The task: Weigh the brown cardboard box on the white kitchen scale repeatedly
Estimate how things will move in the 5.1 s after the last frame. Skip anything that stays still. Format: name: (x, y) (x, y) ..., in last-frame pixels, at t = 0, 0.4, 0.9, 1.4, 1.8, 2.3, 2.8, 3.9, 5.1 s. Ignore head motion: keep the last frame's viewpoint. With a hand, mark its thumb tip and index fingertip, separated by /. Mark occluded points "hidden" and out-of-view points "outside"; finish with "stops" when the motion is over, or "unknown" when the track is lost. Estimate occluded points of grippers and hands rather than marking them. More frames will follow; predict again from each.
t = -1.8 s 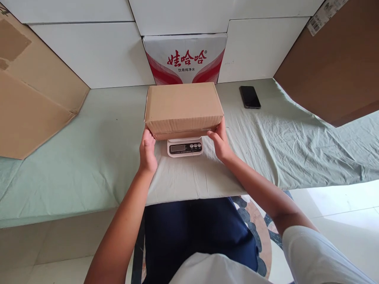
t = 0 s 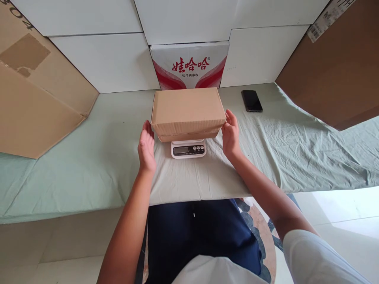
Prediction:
small brown cardboard box: (188, 114) (188, 114) (188, 114) (188, 115) (186, 91) (184, 94) (184, 95) (184, 95) (188, 108)
left hand: (139, 140)/(148, 121) (140, 141)/(150, 121) (142, 141)/(151, 121) (144, 140)/(155, 121) (145, 113)/(160, 101) (154, 100)/(162, 98) (145, 101)/(153, 96) (156, 101)/(162, 98) (158, 137)/(160, 119)
right hand: (223, 124)/(226, 111) (222, 125)/(223, 112) (220, 125)/(218, 113) (216, 129)/(216, 111) (212, 107)/(214, 88) (203, 98)/(203, 88) (209, 96)/(211, 87) (202, 99)/(202, 93) (211, 127)/(214, 108)

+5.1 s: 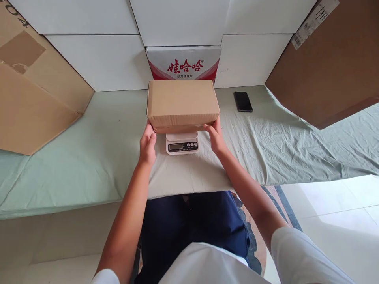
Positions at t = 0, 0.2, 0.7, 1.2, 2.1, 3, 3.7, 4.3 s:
left hand: (154, 133)/(156, 116) (154, 138)/(154, 122) (156, 137)/(157, 122) (154, 138)/(156, 122) (137, 138)/(135, 119) (147, 139)/(153, 121) (145, 139)/(153, 121) (132, 137)/(140, 119)
right hand: (204, 125)/(207, 107) (202, 129)/(204, 111) (203, 128)/(206, 111) (204, 128)/(207, 111) (224, 120)/(227, 106) (212, 123)/(210, 109) (211, 124)/(214, 108) (227, 119)/(231, 107)

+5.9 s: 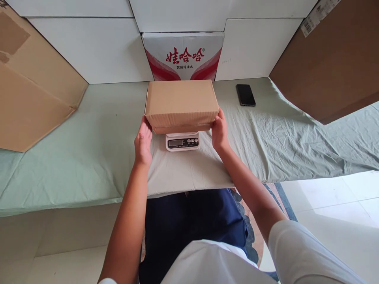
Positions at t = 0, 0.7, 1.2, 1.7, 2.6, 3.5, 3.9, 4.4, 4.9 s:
small brown cardboard box: (182, 106) (182, 106) (182, 106) (182, 106) (182, 107) (180, 79) (178, 86) stops
left hand: (139, 133)/(147, 114) (141, 133)/(148, 114) (143, 133)/(149, 114) (144, 133)/(149, 114) (158, 135)/(154, 116) (162, 94)/(161, 88) (153, 94)/(158, 92) (134, 91)/(138, 86) (150, 94)/(158, 90)
right hand: (214, 116)/(211, 103) (214, 115)/(210, 102) (215, 115)/(210, 103) (214, 115)/(210, 103) (205, 120)/(206, 107) (198, 87)/(204, 74) (196, 90)/(198, 82) (212, 84)/(216, 79) (200, 90)/(196, 83)

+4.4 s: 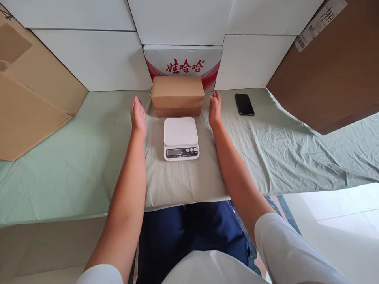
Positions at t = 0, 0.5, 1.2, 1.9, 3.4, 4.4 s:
small brown cardboard box: (178, 96) (178, 96) (178, 96) (176, 90) (179, 116) (180, 117)
left hand: (134, 100)/(138, 95) (150, 103)/(158, 99) (153, 104)/(160, 102) unknown
right hand: (212, 94)/(215, 90) (199, 100)/(196, 93) (195, 103)/(196, 95) (201, 105)/(204, 86) (203, 131)/(204, 116) (220, 124)/(224, 110)

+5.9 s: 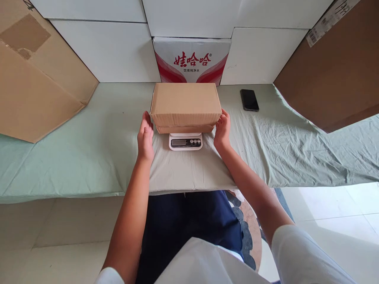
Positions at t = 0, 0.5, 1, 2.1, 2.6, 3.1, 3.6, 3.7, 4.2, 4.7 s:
small brown cardboard box: (186, 108) (186, 108) (186, 108) (186, 108) (186, 108) (187, 107) (184, 80) (184, 85) (186, 90) (185, 91)
left hand: (145, 128)/(148, 111) (149, 129)/(152, 111) (149, 129)/(152, 110) (152, 128)/(157, 112) (153, 128)/(158, 113) (156, 129)/(160, 113) (157, 91)/(163, 90) (158, 93)/(164, 91) (161, 95)/(167, 93) (145, 93)/(149, 89)
right hand: (222, 117)/(219, 110) (219, 117)/(217, 111) (220, 116)/(217, 112) (220, 116)/(219, 106) (218, 117)/(215, 105) (213, 118)/(209, 111) (208, 87)/(205, 81) (206, 88)/(204, 84) (206, 92)/(204, 91) (214, 94)/(217, 88)

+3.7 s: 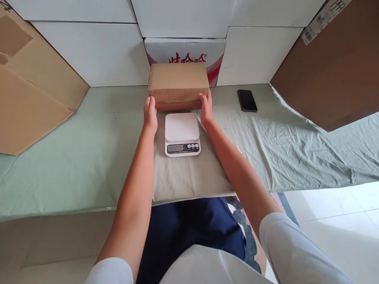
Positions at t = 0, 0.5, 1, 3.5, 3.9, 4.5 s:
small brown cardboard box: (178, 86) (181, 91) (181, 92) (178, 88) (179, 90) (182, 109)
left hand: (151, 95)/(157, 93) (154, 98)/(162, 95) (138, 96)/(142, 91) (152, 98)/(159, 96) unknown
right hand: (202, 89)/(199, 84) (202, 93)/(199, 92) (211, 95)/(213, 89) (200, 93)/(197, 87) (208, 102)/(207, 86) (210, 122)/(209, 106)

